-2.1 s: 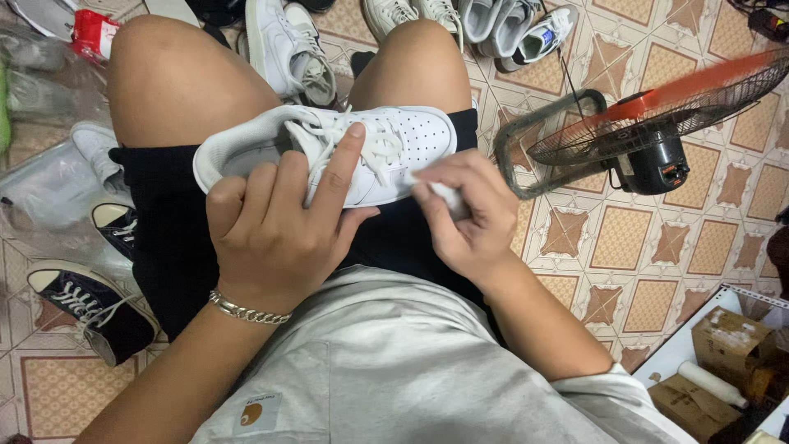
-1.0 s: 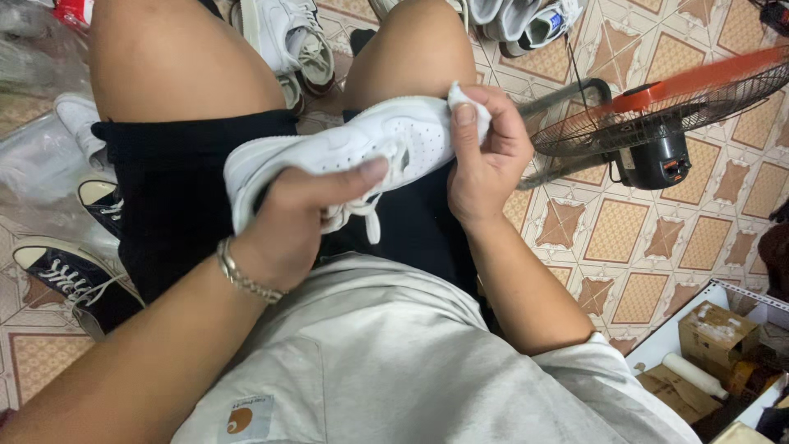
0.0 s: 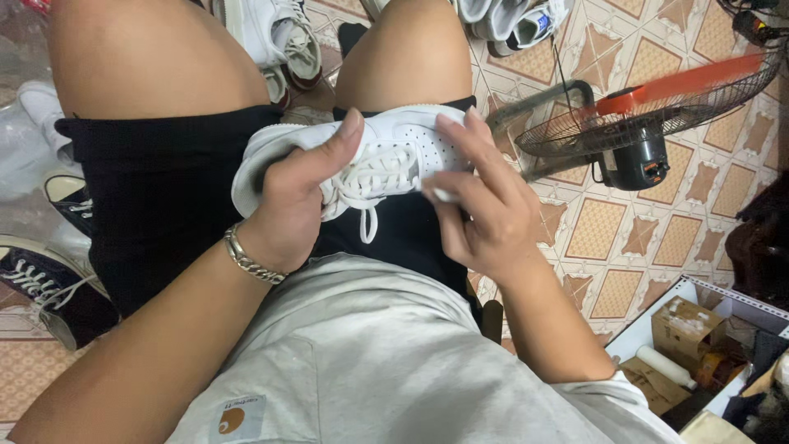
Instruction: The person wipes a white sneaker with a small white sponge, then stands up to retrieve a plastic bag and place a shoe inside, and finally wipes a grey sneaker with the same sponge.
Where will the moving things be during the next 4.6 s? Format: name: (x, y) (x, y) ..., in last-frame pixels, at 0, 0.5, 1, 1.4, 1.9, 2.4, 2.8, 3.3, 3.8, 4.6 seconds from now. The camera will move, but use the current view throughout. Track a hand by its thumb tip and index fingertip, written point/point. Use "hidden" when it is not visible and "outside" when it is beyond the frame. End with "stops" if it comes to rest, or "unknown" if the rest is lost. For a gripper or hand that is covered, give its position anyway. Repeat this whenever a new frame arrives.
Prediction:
white sneaker: (355, 160) (354, 165) (314, 166) (319, 167) (319, 175) (321, 190) (327, 165) (337, 169) (372, 159) (373, 142)
small white sponge: (444, 194) (469, 191) (390, 202) (437, 163) (428, 147) (440, 185) (478, 158) (423, 185) (448, 205) (523, 154)
left hand: (361, 116)/(385, 126) (347, 92)/(363, 49) (292, 93)/(327, 72) (303, 98)/(332, 77) (318, 140)/(356, 183) (389, 238)/(388, 175) (403, 241)/(369, 179) (418, 233)/(404, 174) (434, 225)/(420, 208) (431, 215)/(387, 244)
right hand: (435, 179)/(433, 183) (464, 186)/(456, 185) (390, 190)/(372, 194) (423, 151)/(418, 151) (410, 127)/(408, 119) (422, 171)/(414, 172) (467, 145)/(461, 139) (396, 180)/(401, 174) (426, 198)/(423, 189) (520, 151)/(507, 147)

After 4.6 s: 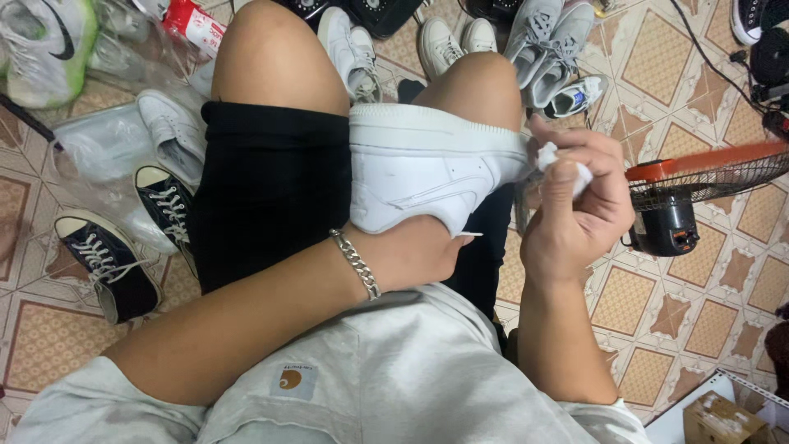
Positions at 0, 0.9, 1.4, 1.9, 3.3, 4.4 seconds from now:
white sneaker: (429, 166) (412, 206) (401, 205) (418, 236) (424, 226) (424, 227)
small white sponge: (567, 169) (503, 183) (488, 172) (480, 190) (469, 216) (483, 207)
left hand: (471, 236)/(427, 259) (424, 253)/(423, 234) (432, 283)/(435, 245) (413, 284)/(437, 233) (431, 272)/(457, 235) (427, 275)/(456, 233)
right hand: (566, 163)/(554, 166) (477, 169)/(479, 169) (453, 160)/(460, 165) (458, 186)/(465, 176) (465, 207)/(462, 210) (473, 200)/(471, 200)

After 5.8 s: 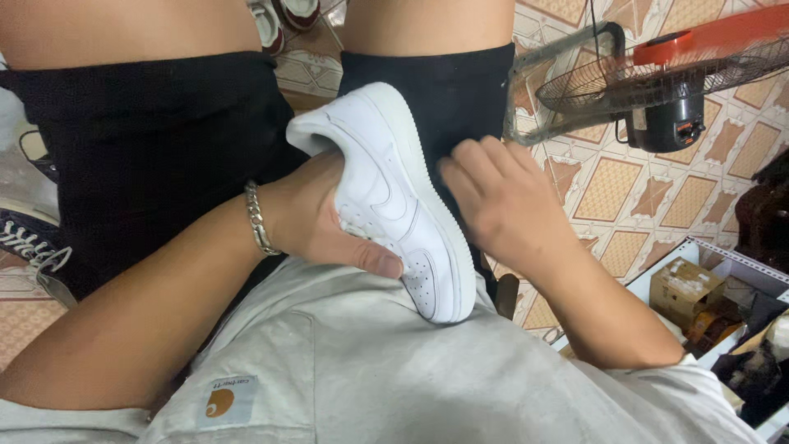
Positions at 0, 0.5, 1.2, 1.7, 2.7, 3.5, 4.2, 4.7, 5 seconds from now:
white sneaker: (392, 200) (393, 195) (391, 198) (390, 201) (391, 223) (422, 220) (427, 247) (414, 170) (398, 139)
small white sponge: (446, 166) (456, 185) (463, 179) (474, 164) (450, 191) (499, 134) (474, 155) (603, 113) (541, 115)
left hand: (400, 269)/(432, 199) (395, 275)/(428, 202) (396, 272)/(429, 195) (391, 282)/(433, 206) (389, 304)/(428, 230) (425, 335)/(444, 269) (432, 374)/(446, 317) (397, 172)/(421, 149) (352, 99)/(398, 107)
right hand: (452, 167)/(445, 171) (440, 178)/(430, 177) (448, 168)/(440, 169) (452, 158)/(446, 160) (420, 197)/(421, 197) (467, 123)/(472, 132) (449, 146)/(441, 152) (612, 117)/(604, 106) (534, 103)/(525, 105)

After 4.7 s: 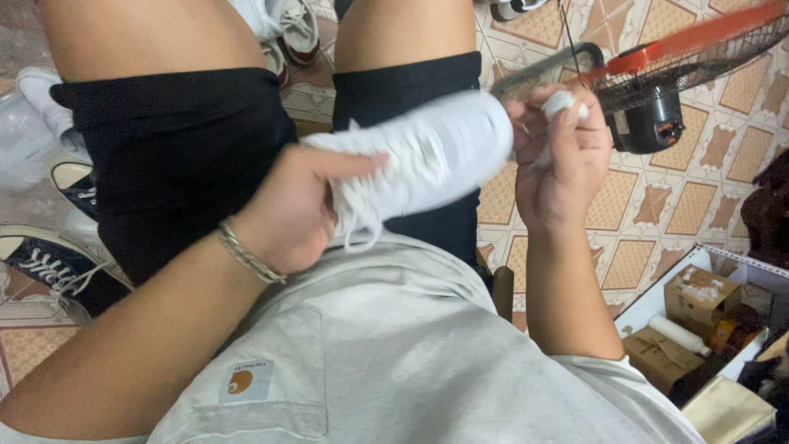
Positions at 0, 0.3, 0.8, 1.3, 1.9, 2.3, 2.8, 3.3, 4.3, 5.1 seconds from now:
white sneaker: (401, 163) (388, 141) (364, 139) (299, 156) (303, 158) (311, 151) (312, 143) (313, 126) (308, 125) (305, 122)
small white sponge: (562, 107) (503, 107) (478, 75) (373, 131) (384, 139) (376, 145) (348, 225) (369, 207) stops
left hand: (386, 164)/(407, 146) (346, 107)/(386, 114) (335, 200)/(270, 213) (290, 164)/(279, 190) (296, 167)/(249, 208) (305, 161)/(302, 161) (308, 148)/(267, 191) (318, 143)/(278, 193) (320, 151)/(273, 209) (316, 146)/(279, 202)
right hand: (568, 109)/(563, 102) (495, 97)/(490, 101) (455, 65)/(452, 60) (346, 132)/(347, 130) (361, 142)/(361, 125) (377, 139)/(384, 140) (346, 225)/(331, 212) (367, 204)/(359, 205) (366, 194)/(350, 188) (369, 190)/(355, 188)

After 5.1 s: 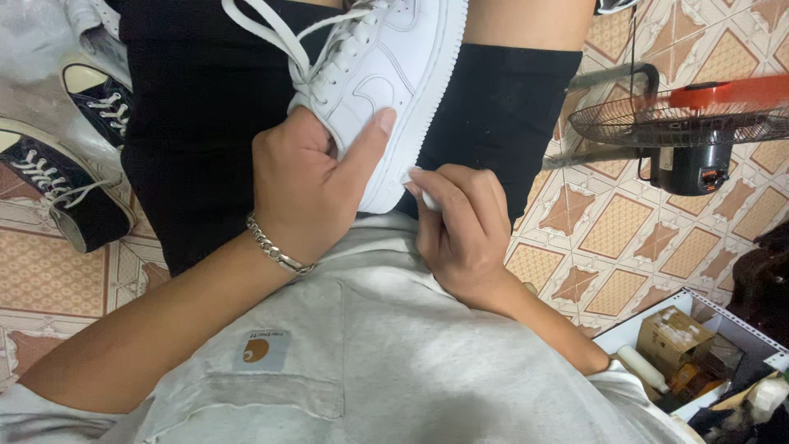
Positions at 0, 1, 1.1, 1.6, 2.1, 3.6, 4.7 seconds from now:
white sneaker: (382, 89) (380, 86) (383, 86) (402, 104) stops
small white sponge: (424, 195) (421, 203) (411, 222) (525, 134) (476, 127) (509, 138) (465, 127)
left hand: (386, 118)/(332, 171) (389, 111)/(347, 159) (389, 111)/(336, 163) (387, 132)/(307, 171) (398, 147)/(340, 178) (391, 147)/(383, 131) (387, 158)/(327, 193)
right hand: (429, 179)/(417, 174) (425, 190)/(413, 188) (408, 219)/(390, 220) (522, 124)/(520, 123) (471, 116)/(472, 110) (503, 129)/(499, 128) (478, 118)/(470, 116)

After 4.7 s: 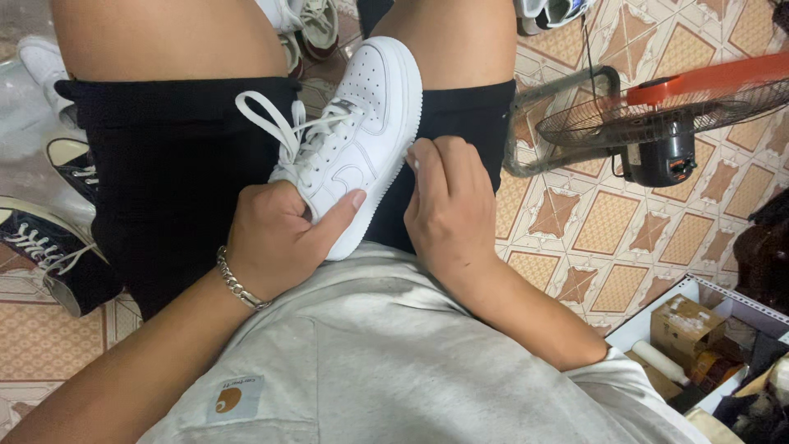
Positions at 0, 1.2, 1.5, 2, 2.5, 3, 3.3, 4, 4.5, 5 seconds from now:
white sneaker: (355, 148) (354, 151) (357, 177) (344, 189) (340, 187) stops
small white sponge: (413, 160) (429, 164) (509, 172) (480, 149) (422, 167) (402, 188) (405, 186) (419, 152) (405, 181) (444, 154)
left hand: (347, 196)/(295, 236) (349, 187)/(318, 206) (343, 205)/(328, 215) (332, 216)/(328, 212) (330, 212)/(323, 222) (329, 213)/(334, 201) (330, 214)/(333, 203) (328, 213)/(326, 211) (330, 212)/(326, 218) (327, 212)/(327, 211)
right hand: (424, 151)/(415, 150) (431, 155)/(426, 157) (527, 156)/(512, 156) (465, 146)/(473, 140) (417, 163)/(412, 157) (391, 194)/(385, 186) (390, 192)/(388, 183) (405, 151)/(404, 150) (390, 185)/(389, 181) (435, 150)/(429, 148)

